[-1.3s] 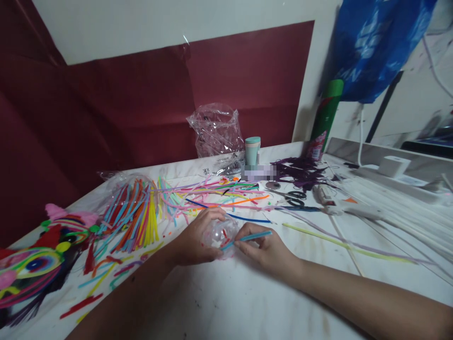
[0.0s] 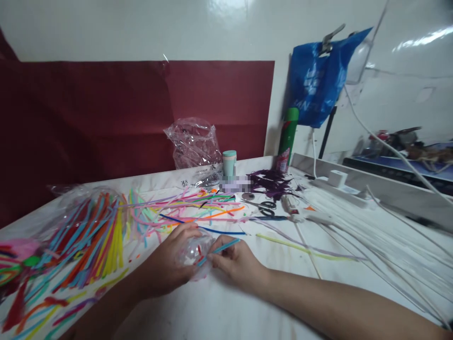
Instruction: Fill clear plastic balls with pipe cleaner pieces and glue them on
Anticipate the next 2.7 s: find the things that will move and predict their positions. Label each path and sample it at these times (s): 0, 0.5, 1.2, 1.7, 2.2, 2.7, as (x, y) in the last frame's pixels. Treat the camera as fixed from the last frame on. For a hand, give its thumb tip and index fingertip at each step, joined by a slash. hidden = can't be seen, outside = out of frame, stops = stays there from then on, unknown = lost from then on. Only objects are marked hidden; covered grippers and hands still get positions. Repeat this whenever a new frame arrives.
light blue pipe cleaner: (218, 250) (219, 249) (214, 255) (214, 255) (219, 247) (202, 237)
left hand: (198, 266)/(202, 237) (200, 268)/(201, 236) (186, 235)/(183, 245) (190, 238)/(192, 237) (198, 262)/(198, 229) (188, 251)/(191, 225)
right hand: (207, 257)/(212, 260) (208, 255)/(212, 258) (207, 257)/(214, 259) (208, 254)/(214, 257) (208, 252)/(212, 251) (279, 160)/(273, 163)

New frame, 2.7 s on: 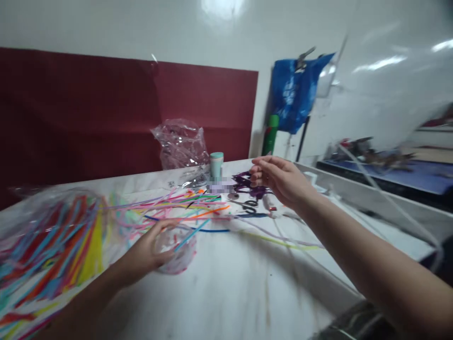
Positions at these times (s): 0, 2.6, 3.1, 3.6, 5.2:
clear plastic ball: (176, 249) (187, 249) stops
light blue pipe cleaner: (190, 235) (205, 250) stops
white hot glue gun: (277, 209) hidden (242, 261) hidden (242, 262)
left hand: (176, 249)/(179, 224) (186, 268)/(186, 235) stops

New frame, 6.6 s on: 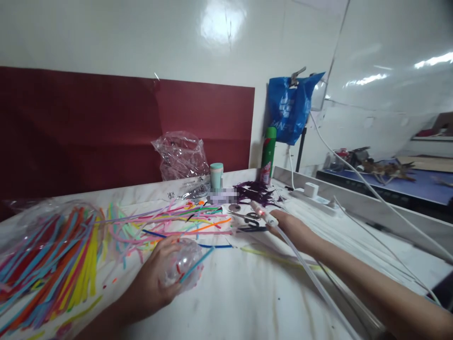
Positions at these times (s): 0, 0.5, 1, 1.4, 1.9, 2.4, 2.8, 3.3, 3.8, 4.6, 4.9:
white hot glue gun: (268, 218) (282, 224) stops
left hand: (181, 277)/(182, 249) (181, 276)/(180, 249) (183, 288)/(185, 253) (180, 291)/(186, 253) (181, 288)/(184, 254) (184, 283)/(182, 255) (181, 284)/(181, 255) (184, 284)/(180, 258) (182, 283)/(180, 257) (183, 277)/(179, 256) (183, 276)/(183, 251)
right hand: (271, 226)/(271, 228) (290, 232)/(285, 225) (197, 275)/(199, 267) (194, 262)/(200, 272) (193, 264)/(200, 268) (191, 266)/(198, 267) (193, 267)/(199, 268) (192, 267)/(197, 267) (192, 267)/(197, 269) (191, 271)/(196, 271) (190, 273)/(197, 272)

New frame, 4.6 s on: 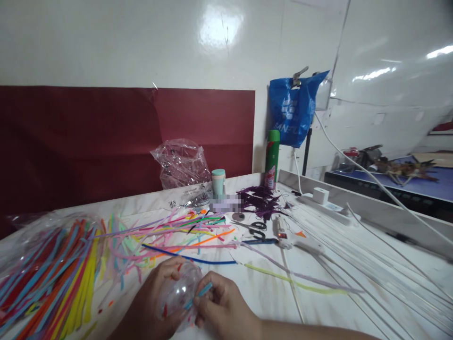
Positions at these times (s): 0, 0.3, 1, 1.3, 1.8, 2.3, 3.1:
right hand: (190, 299)/(196, 297) (189, 301)/(197, 298) (188, 303)/(196, 301) (187, 304)/(197, 300) (188, 301)/(197, 300) (187, 303)/(197, 300) (233, 203)/(229, 203)

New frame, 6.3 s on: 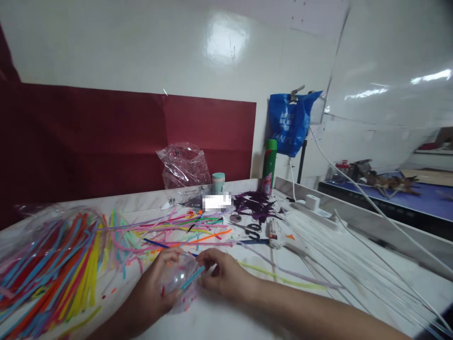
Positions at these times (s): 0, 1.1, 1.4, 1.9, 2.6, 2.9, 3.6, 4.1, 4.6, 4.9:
light blue pipe cleaner: (192, 279) (197, 281) (196, 284) stops
left hand: (179, 289)/(180, 261) (185, 287)/(182, 262) (185, 290)/(182, 264) (187, 287)/(185, 263) (187, 286)/(187, 262) (185, 290)/(183, 264) (185, 290)/(184, 264) (186, 289)/(186, 263) (190, 289)/(188, 265) (187, 292)/(186, 264)
right hand: (200, 288)/(196, 269) (194, 289)/(197, 282) (198, 288)/(198, 282) stops

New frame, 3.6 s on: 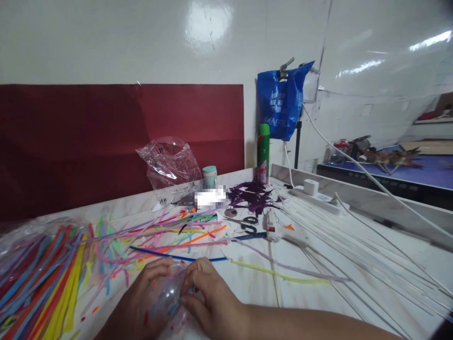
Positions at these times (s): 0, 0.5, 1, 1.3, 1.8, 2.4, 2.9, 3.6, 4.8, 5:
clear plastic ball: (166, 300) (165, 301) (165, 301) (166, 301) (167, 300) (165, 303) (166, 308) stops
light blue pipe cleaner: (180, 301) (179, 302) (179, 303) (179, 303) (179, 304) (178, 306) (179, 309) (177, 309) (173, 306) (173, 308)
left hand: (169, 306)/(168, 275) (169, 305)/(168, 275) (172, 306)/(170, 276) (170, 309)/(169, 276) (171, 311)/(170, 275) (171, 316)/(171, 276) (172, 318)/(174, 279) (168, 328)/(172, 279) (164, 324)/(169, 275) (165, 326)/(169, 278)
right hand: (186, 302)/(181, 303) (187, 303)/(182, 302) (188, 302)/(182, 302) (188, 301)/(183, 300) (188, 302)/(183, 300) (187, 303)/(185, 301) (188, 301)/(185, 306) (187, 295)/(192, 299) (189, 297)/(190, 297) (186, 302)/(190, 303)

